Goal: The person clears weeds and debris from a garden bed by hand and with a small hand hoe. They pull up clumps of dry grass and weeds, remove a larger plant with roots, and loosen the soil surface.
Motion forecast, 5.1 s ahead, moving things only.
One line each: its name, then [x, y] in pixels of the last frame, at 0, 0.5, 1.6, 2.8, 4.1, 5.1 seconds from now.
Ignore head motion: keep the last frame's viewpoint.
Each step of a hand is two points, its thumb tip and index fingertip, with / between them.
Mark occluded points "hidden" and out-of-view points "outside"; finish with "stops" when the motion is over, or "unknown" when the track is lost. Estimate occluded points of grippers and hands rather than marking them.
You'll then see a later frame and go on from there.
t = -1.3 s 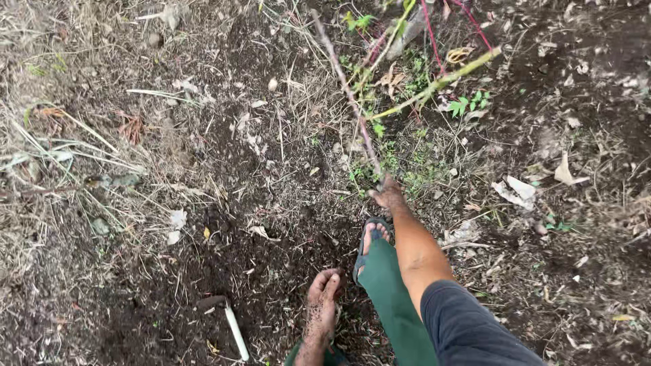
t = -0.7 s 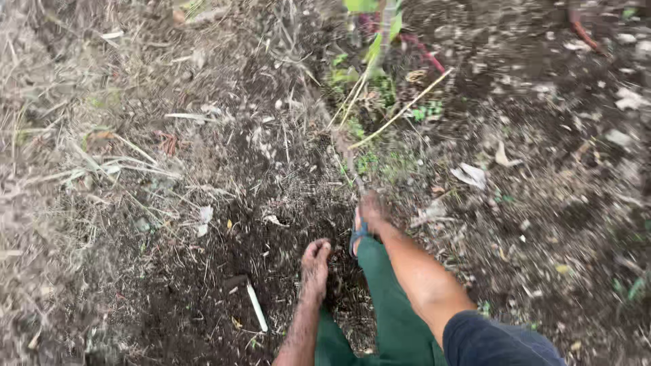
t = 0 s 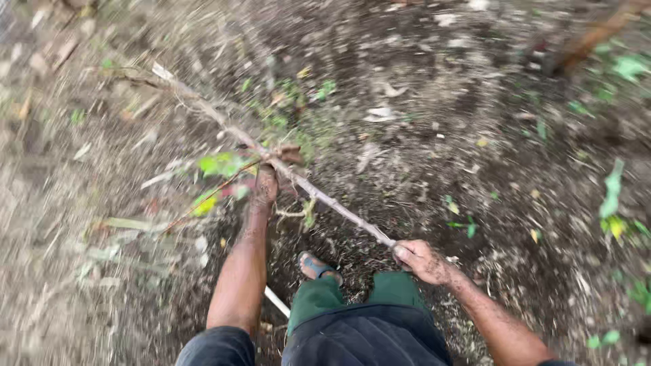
uprooted woody plant stalk with leafy branches: [273, 161] [589, 209] outside outside outside outside
left hand: [281, 162]/[278, 142] [591, 278]/[593, 265] outside outside outside outside
right hand: [394, 250]/[400, 262] outside outside outside outside outside

